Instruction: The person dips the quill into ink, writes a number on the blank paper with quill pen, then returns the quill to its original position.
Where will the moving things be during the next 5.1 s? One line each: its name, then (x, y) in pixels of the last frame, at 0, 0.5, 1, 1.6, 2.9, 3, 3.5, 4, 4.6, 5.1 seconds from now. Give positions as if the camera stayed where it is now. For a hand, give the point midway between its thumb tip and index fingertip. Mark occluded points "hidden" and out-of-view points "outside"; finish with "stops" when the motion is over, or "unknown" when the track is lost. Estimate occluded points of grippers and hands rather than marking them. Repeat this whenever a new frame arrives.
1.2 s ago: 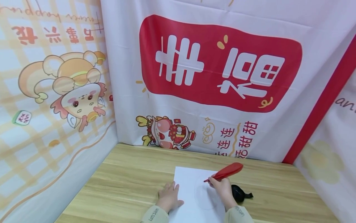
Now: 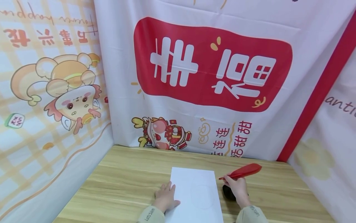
red feather quill pen: (241, 173) (247, 174) (254, 176) (260, 178) (263, 182) (262, 182) (260, 189) (250, 195) (250, 201) (250, 203)
right hand: (222, 175) (229, 176) (235, 177) (240, 179) (246, 182) (246, 182) (243, 182) (247, 181) (243, 186) (243, 188)

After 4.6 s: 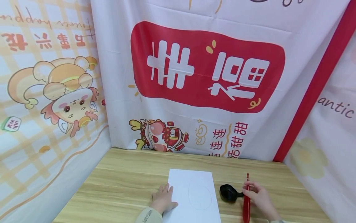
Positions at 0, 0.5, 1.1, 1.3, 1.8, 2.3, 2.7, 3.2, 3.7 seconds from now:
red feather quill pen: (246, 200) (246, 202) (245, 207) (245, 207) (243, 208) (243, 208) (243, 208) (244, 208) (245, 210)
right hand: (240, 186) (240, 188) (238, 196) (237, 199) (236, 201) (236, 201) stops

